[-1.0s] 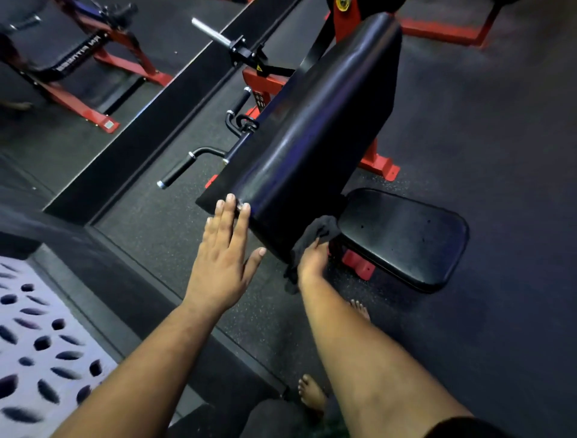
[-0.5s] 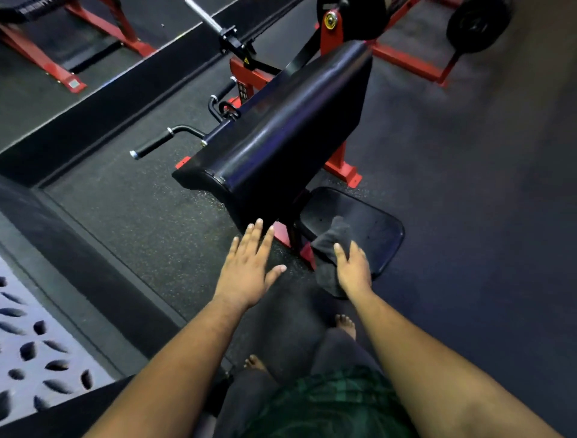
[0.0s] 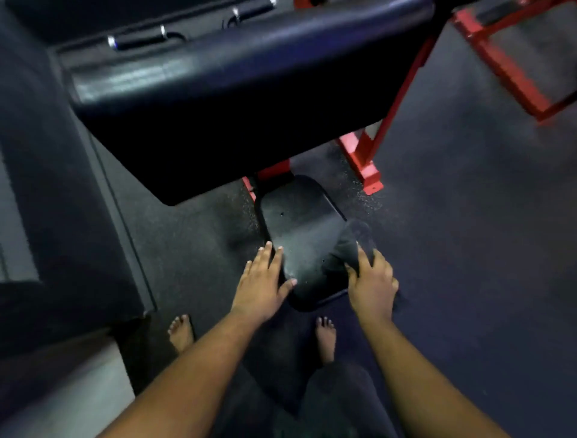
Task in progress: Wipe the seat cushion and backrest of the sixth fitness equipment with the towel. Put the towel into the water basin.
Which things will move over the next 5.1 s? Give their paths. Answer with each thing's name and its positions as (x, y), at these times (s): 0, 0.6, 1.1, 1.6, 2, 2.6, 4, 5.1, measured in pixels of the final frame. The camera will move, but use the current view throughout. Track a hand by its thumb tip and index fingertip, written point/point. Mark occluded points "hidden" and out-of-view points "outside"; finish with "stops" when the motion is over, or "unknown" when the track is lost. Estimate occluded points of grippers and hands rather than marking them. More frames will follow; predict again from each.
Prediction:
dark grey towel: (353, 248) (334, 231) (342, 251) (287, 207) (321, 225) (305, 244) (311, 212) (442, 433)
left hand: (297, 278)/(281, 246) (306, 264)/(285, 247) (307, 264)/(285, 248) (306, 265)/(283, 248) (303, 267)/(281, 250) (302, 306)/(282, 289) (304, 274)/(282, 255) (415, 406)/(401, 335)
right hand: (345, 270)/(355, 247) (318, 230)/(323, 205) (338, 261)/(337, 236) (275, 221)/(263, 203) (309, 244)/(298, 222) (287, 254)/(273, 230) (293, 207)/(300, 184) (463, 428)/(472, 426)

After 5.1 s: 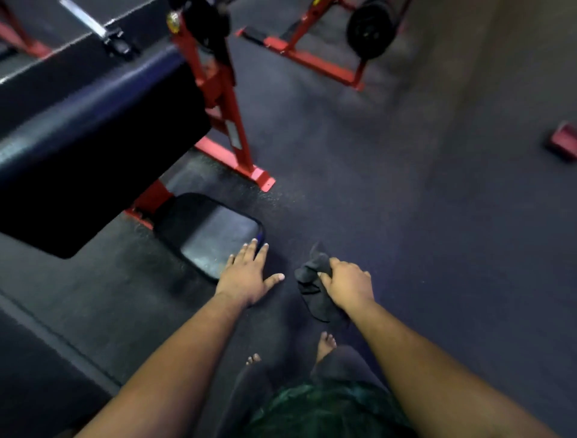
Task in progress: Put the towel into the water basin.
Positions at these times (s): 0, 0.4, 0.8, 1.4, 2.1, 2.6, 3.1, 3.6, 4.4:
dark grey towel: (316, 283) (454, 295) outside outside outside outside outside outside outside
left hand: (283, 271)/(263, 240) (428, 277)/(418, 231) outside/(564, 245) outside outside outside outside outside outside
right hand: (322, 270)/(332, 268) (468, 287)/(474, 293) outside outside outside outside outside outside outside

